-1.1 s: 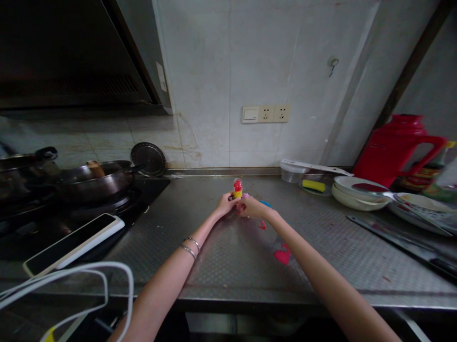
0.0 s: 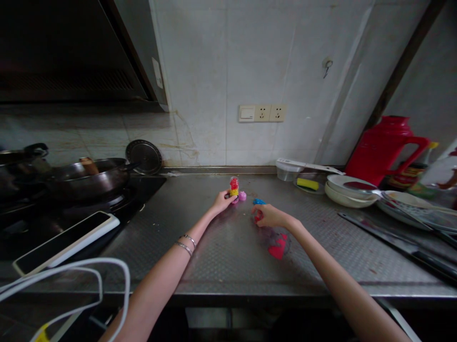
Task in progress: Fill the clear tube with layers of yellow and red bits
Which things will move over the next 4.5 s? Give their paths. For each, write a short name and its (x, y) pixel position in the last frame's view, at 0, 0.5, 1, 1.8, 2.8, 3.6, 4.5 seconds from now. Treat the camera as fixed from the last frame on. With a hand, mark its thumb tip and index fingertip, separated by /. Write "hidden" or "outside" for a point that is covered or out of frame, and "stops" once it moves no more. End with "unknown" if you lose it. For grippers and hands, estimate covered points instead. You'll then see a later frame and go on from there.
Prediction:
pinch of red bits: (258, 217) (258, 216) (247, 183) (234, 179) hidden hidden hidden
left hand: (237, 197)/(236, 192) (237, 197)/(236, 193) (237, 196)/(236, 192) (237, 197)/(237, 193) (237, 197)/(237, 194) (241, 200)/(240, 196) (244, 188)/(246, 187)
right hand: (260, 224)/(252, 216) (262, 220)/(254, 221) (250, 189)/(246, 188) (235, 176)/(235, 181) (229, 174)/(234, 183) (266, 191)/(264, 193) (280, 206)/(275, 204)

